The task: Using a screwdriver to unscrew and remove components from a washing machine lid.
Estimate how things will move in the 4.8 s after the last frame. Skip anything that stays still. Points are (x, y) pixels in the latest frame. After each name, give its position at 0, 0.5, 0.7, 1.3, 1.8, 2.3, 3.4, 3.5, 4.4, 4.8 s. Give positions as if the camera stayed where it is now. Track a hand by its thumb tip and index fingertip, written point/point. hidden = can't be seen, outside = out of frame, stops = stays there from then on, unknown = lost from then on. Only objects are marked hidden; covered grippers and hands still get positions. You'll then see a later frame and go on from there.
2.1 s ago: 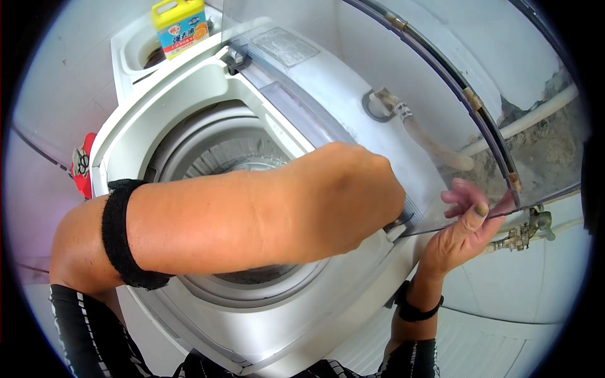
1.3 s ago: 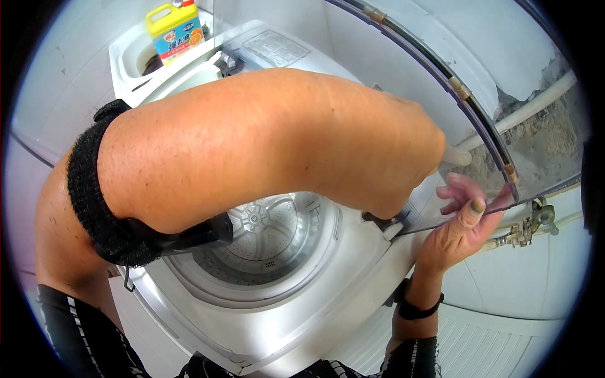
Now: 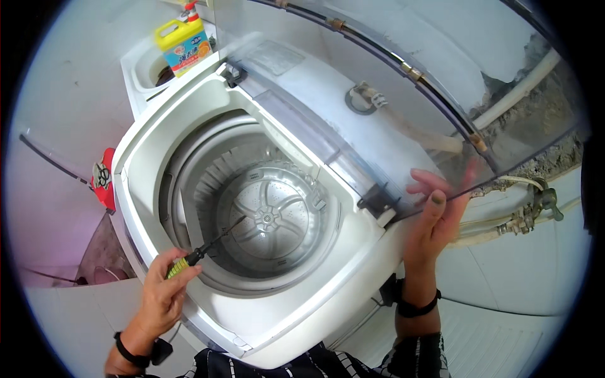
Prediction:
green and black screwdriver: (199, 254) (186, 257) (190, 259) (193, 262) (185, 275) (186, 277) (197, 288) (197, 288) (198, 292) (199, 294)
translucent folding washing machine lid: (383, 52) (372, 56) (371, 51) (385, 50) (404, 38) (418, 39) (434, 46) (434, 46) (447, 41) (451, 38)
left hand: (181, 285)/(199, 269) (179, 289)/(188, 275) (183, 289)/(192, 276) (186, 297)/(193, 282) (183, 310)/(187, 294) (183, 314)/(187, 301) (185, 319)/(193, 310) (185, 319)/(192, 310) (185, 321)/(193, 311) (186, 327)/(192, 314)
right hand: (441, 193)/(461, 158) (427, 182)/(447, 150) (427, 179)/(448, 150) (434, 185)/(449, 157) (448, 204)/(449, 164) (427, 198)/(450, 168) (437, 204)/(459, 182) (437, 204)/(459, 182) (440, 210)/(463, 187) (442, 212)/(466, 190)

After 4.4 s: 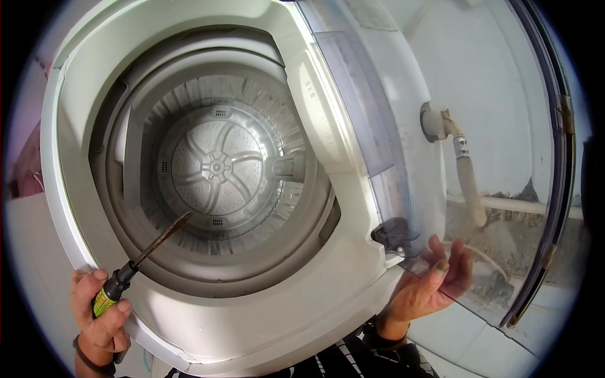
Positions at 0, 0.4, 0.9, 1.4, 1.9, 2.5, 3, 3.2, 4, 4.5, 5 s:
green and black screwdriver: (128, 271) (128, 272) (147, 263) (144, 260) (144, 256) (144, 255) (139, 249) (134, 248) (120, 230) (139, 245) (335, 256)
translucent folding washing machine lid: (534, 142) (540, 145) (536, 141) (523, 127) (518, 123) (522, 121) (518, 117) (517, 128) (500, 159) (511, 160) (504, 109)
left hand: (111, 307)/(124, 305) (112, 315)/(122, 307) (118, 309)/(128, 300) (121, 306)/(130, 294) (121, 303)/(131, 291) (123, 302)/(132, 288) (116, 298)/(126, 283) (110, 294)/(122, 281) (100, 277)/(110, 263) (113, 286)/(132, 274) (263, 290)/(319, 263)
right hand: (440, 266)/(464, 254) (441, 269)/(465, 258) (447, 262)/(468, 250) (479, 272)/(515, 259) (538, 311)/(550, 247) (546, 276)/(549, 237) (547, 273)/(544, 224) (542, 282)/(544, 223) (523, 308)/(546, 229) (538, 295)/(541, 209) (541, 281)/(538, 220)

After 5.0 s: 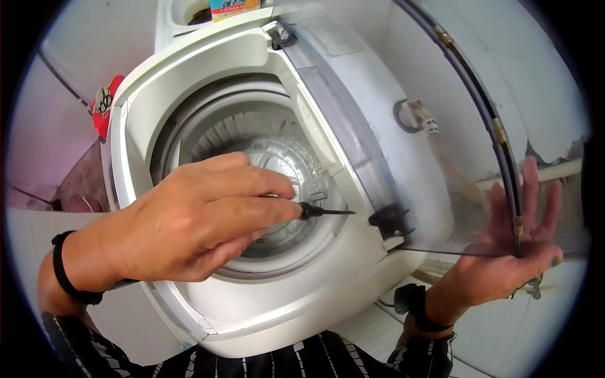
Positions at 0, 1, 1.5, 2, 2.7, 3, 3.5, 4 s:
green and black screwdriver: (302, 210) hidden hidden (357, 202) (354, 205) (364, 209) (356, 207) (362, 208)
translucent folding washing machine lid: (468, 80) (487, 80) (489, 79) (490, 84) (477, 120) (463, 118) (462, 118) (473, 124)
left hand: (254, 232)/(288, 211) (337, 245)/(345, 227) (339, 224)/(345, 221) (339, 196)/(349, 191) (339, 204)/(349, 195) (351, 207)/(362, 198) (342, 213)/(350, 197) (346, 211)/(355, 199)
right hand: (558, 246)/(545, 182) (561, 252)/(559, 191) (560, 255)/(558, 194) (555, 265)/(556, 191) (555, 259)/(550, 184) (553, 267)/(546, 184) (555, 265)/(542, 172) (555, 262)/(542, 165)

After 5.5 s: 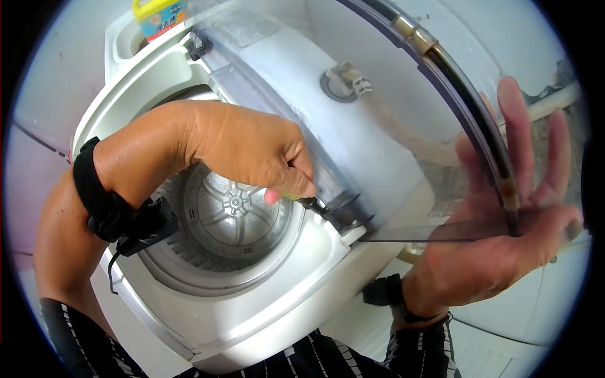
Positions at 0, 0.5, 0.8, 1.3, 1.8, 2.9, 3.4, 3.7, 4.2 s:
green and black screwdriver: (309, 202) (311, 200) (302, 188) (299, 190) (313, 201) (315, 202) (304, 205) (307, 203) (316, 206)
translucent folding washing machine lid: (425, 52) (436, 51) (443, 48) (449, 54) (442, 56) (409, 58) stops
left hand: (312, 202)/(298, 198) (307, 206)/(307, 197) (296, 187)/(293, 180) (289, 190)/(289, 181) (300, 208)/(302, 194) (311, 206)/(306, 192) (294, 215)/(301, 201) stops
right hand: (577, 211)/(543, 117) (571, 207)/(544, 117) (573, 211)/(547, 119) (569, 218)/(547, 125) (570, 220)/(549, 127) (565, 222)/(539, 118) (568, 224)/(536, 115) (564, 238)/(543, 118) (560, 246)/(544, 123)

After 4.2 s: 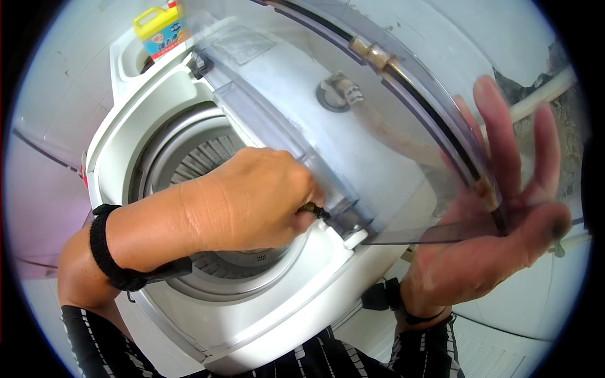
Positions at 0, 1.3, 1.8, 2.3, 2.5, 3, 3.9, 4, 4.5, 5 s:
green and black screwdriver: (319, 212) (301, 211) (275, 200) (236, 211) (229, 215) (185, 226) (158, 274) (167, 278) (208, 289) (239, 253)
translucent folding washing machine lid: (388, 66) (396, 61) (392, 61) (383, 47) (384, 46) (350, 33) (362, 37) (363, 38) (366, 56) (375, 55)
left hand: (295, 218)/(306, 205) (283, 220)/(306, 202) (252, 210)/(269, 192) (216, 213)/(232, 204) (209, 212)/(225, 207) (158, 223)/(180, 220) (146, 285)/(160, 277) (153, 293)/(162, 279) (192, 306)/(194, 282) (216, 274)/(227, 250)
right hand: (559, 240)/(536, 113) (569, 205)/(527, 106) (562, 207)/(529, 109) (551, 192)/(521, 107) (547, 188)/(520, 103) (544, 166)/(503, 92) (435, 181)/(452, 137) (436, 184)/(452, 138) (561, 178)/(542, 85) (545, 145)/(523, 91)

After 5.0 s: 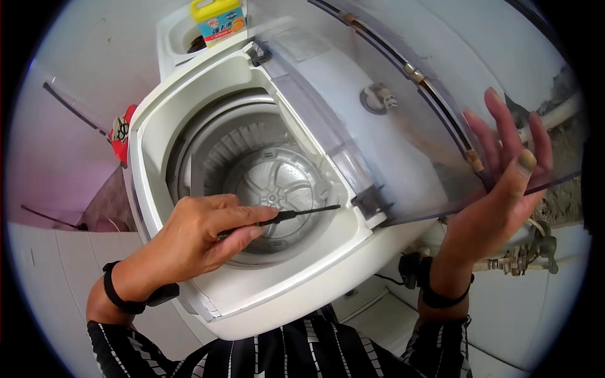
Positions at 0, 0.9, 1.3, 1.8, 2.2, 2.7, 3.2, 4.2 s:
green and black screwdriver: (278, 216) hidden hidden (54, 201) (102, 209) (114, 215) (123, 215) (64, 198)
translucent folding washing machine lid: (411, 74) (305, 42) (186, 185) (213, 188) (217, 181) (224, 179) (227, 178) (221, 184)
right hand: (530, 151)/(523, 113) (416, 185)/(459, 146) (346, 237)/(342, 223) (250, 312)/(228, 284) (263, 308)/(251, 274) (265, 292)/(253, 266) (265, 287)/(256, 266) (271, 318)/(269, 290)

